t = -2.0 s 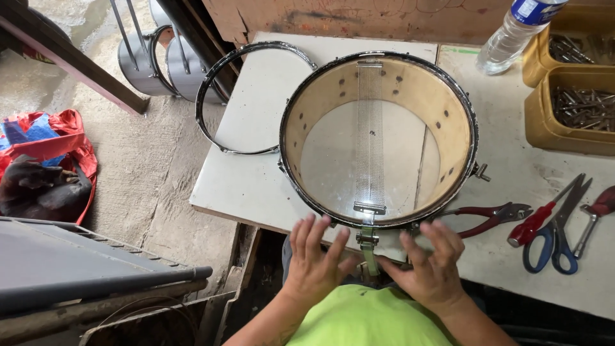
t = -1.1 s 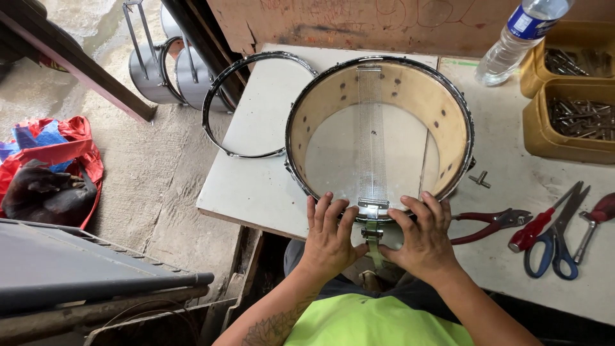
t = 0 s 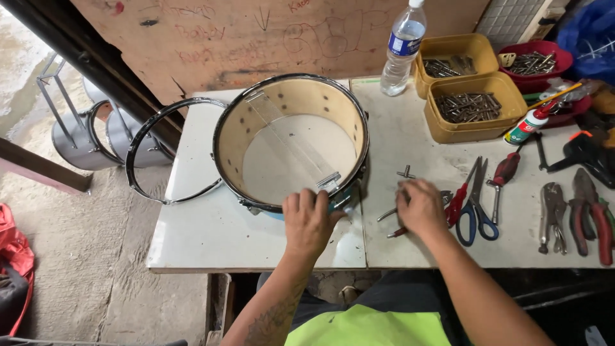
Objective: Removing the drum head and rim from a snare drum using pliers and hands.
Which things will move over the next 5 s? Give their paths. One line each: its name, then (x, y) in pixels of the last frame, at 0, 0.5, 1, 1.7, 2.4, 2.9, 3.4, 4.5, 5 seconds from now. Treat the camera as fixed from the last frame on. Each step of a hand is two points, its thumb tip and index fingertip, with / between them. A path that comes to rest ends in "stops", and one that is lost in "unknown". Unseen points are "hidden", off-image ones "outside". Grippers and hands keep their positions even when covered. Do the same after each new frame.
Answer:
blue snare drum: (290, 146) (290, 150) (290, 148) (294, 151) (302, 134) (309, 125) (300, 128) (307, 134) (288, 148)
loose black drum hoop: (183, 151) (183, 151) (183, 151) (175, 154) (182, 182) (232, 182) (286, 161) stops
small metal drum key: (406, 174) (405, 168) (428, 169) hidden hidden hidden hidden hidden hidden
small silver wrench: hidden hidden hidden hidden (203, 147) (203, 147) (220, 146) (229, 211) (233, 213)
left hand: (348, 211)/(323, 197) (357, 198)/(347, 183) (347, 170)/(336, 163) (204, 203)/(207, 194) (211, 236)/(217, 228) (272, 254)/(282, 239) (233, 163)/(228, 149) (247, 223)/(254, 221) (253, 227)/(261, 219)
right hand: (397, 195)/(398, 187) (409, 174)/(406, 167) (435, 169)/(425, 168) (310, 218)/(305, 194) (325, 158)/(325, 153) (341, 133)/(339, 130) (325, 152)/(325, 152) (311, 187)/(311, 181) (308, 204)/(307, 200)

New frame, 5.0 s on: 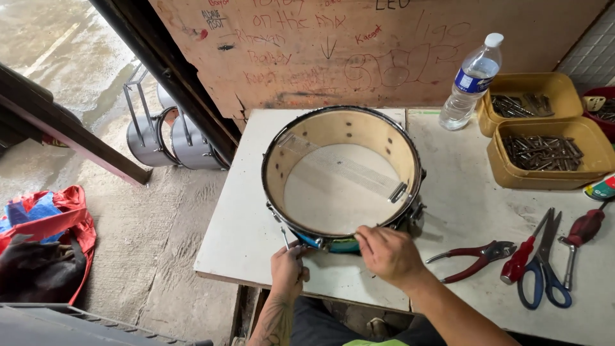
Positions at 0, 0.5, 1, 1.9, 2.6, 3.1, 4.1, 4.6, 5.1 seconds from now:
blue snare drum: (342, 178) (342, 167) stops
small metal drum key: hidden hidden hidden (537, 237) (438, 180) (433, 178) (432, 178) (436, 185) (426, 186)
small silver wrench: (285, 238) (352, 272) (456, 231) (495, 249) stops
red-handled pliers: (477, 257) (477, 257) (493, 260) (532, 236) stops
left hand: (297, 250)/(305, 243) (348, 273)/(350, 283) (444, 254)/(439, 240) (355, 179)/(357, 172) (353, 173)/(342, 167) (368, 182)/(355, 182) (393, 211)/(369, 213) stops
right hand: (358, 238)/(357, 234) (454, 239)/(445, 237) (492, 266)/(469, 249) (533, 238)/(532, 234) (438, 181)/(433, 173) (431, 178)/(430, 172) (430, 180)/(434, 179) (444, 192)/(439, 188) (437, 196)/(424, 195)

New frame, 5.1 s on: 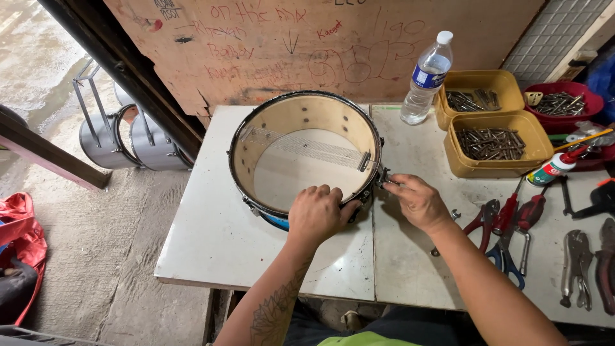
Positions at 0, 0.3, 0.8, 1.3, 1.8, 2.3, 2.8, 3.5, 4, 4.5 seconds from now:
blue snare drum: (306, 160) (306, 159) (306, 159) (306, 156) (306, 156) (307, 158) (304, 161) (308, 171) stops
small metal drum key: (386, 179) (385, 175) (386, 177) (387, 177) (386, 178) (397, 186) (417, 193) (447, 203) stops
left hand: (356, 204)/(333, 209) (357, 205)/(333, 208) (357, 204)/(333, 208) (358, 204)/(334, 207) (357, 204)/(334, 207) (358, 204)/(334, 207) (357, 205)/(334, 206) (367, 197)/(355, 197) (311, 176)/(297, 161) (312, 196)/(298, 190)
right hand: (398, 189)/(386, 188) (397, 183)/(384, 181) (391, 189)/(388, 176) (390, 188)/(386, 179) (389, 187)/(385, 180) (410, 195)/(401, 192) (427, 200)/(427, 188) (372, 170)/(387, 156) stops

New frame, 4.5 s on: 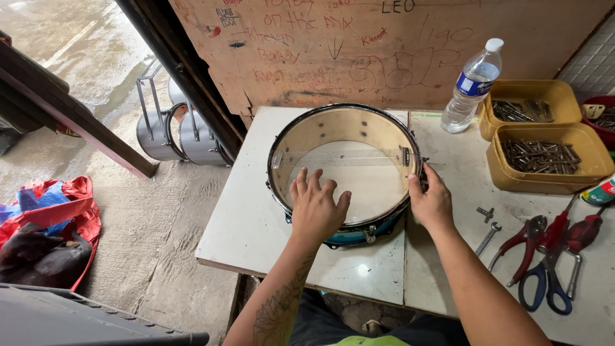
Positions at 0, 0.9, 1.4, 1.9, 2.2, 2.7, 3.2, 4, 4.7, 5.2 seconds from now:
left hand: (348, 194)/(334, 189) (360, 192)/(338, 166) (344, 180)/(328, 168) (340, 185)/(328, 180) stops
right hand: (413, 175)/(426, 164) (412, 175)/(424, 164) (398, 158)/(418, 156) (403, 159)/(413, 160) (403, 156)/(413, 158) (408, 143)/(415, 144) (400, 155)/(410, 156) (386, 232)/(412, 206) (444, 258)/(444, 253) (442, 258)/(441, 256)

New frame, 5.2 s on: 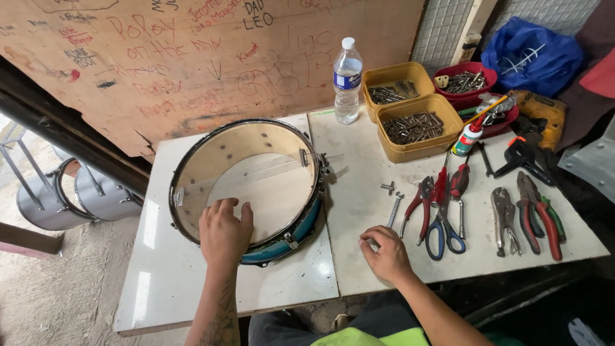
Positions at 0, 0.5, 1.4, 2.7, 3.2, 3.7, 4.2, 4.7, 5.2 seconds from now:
left hand: (245, 205)/(236, 204) (245, 205)/(236, 203) (245, 205)/(236, 203) (250, 253)/(218, 244) (299, 252)/(281, 230) (222, 220)/(204, 209) (200, 244)/(180, 241) (235, 257)/(189, 250) (266, 263)/(237, 246)
right hand: (362, 241)/(362, 239) (363, 241)/(361, 239) (363, 241)/(362, 240) (283, 258)/(297, 215) (285, 202)/(316, 165) (311, 174)/(315, 143) (307, 150)/(307, 134) (280, 204)/(279, 197) (264, 261)/(267, 242)

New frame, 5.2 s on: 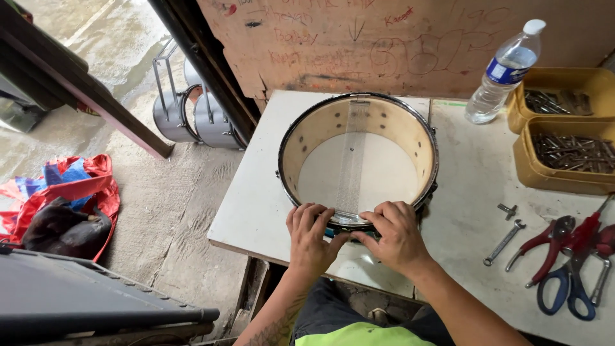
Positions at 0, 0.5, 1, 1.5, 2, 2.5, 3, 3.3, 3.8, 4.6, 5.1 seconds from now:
left hand: (355, 236)/(334, 210) (353, 233)/(336, 213) (352, 236)/(335, 211) (341, 245)/(340, 214) (341, 241)/(337, 216) (375, 234)/(362, 225) (329, 139)/(304, 131) (330, 147)/(310, 139) (313, 164)/(303, 160) (324, 144)/(308, 154) (360, 138)/(338, 123)
right hand: (353, 234)/(361, 217) (352, 232)/(359, 214) (358, 236)/(357, 215) (366, 234)/(358, 217) (381, 260)/(379, 242) (426, 270)/(428, 258) (372, 236)/(382, 208) (366, 240)/(376, 206) (355, 234)/(361, 215) stops

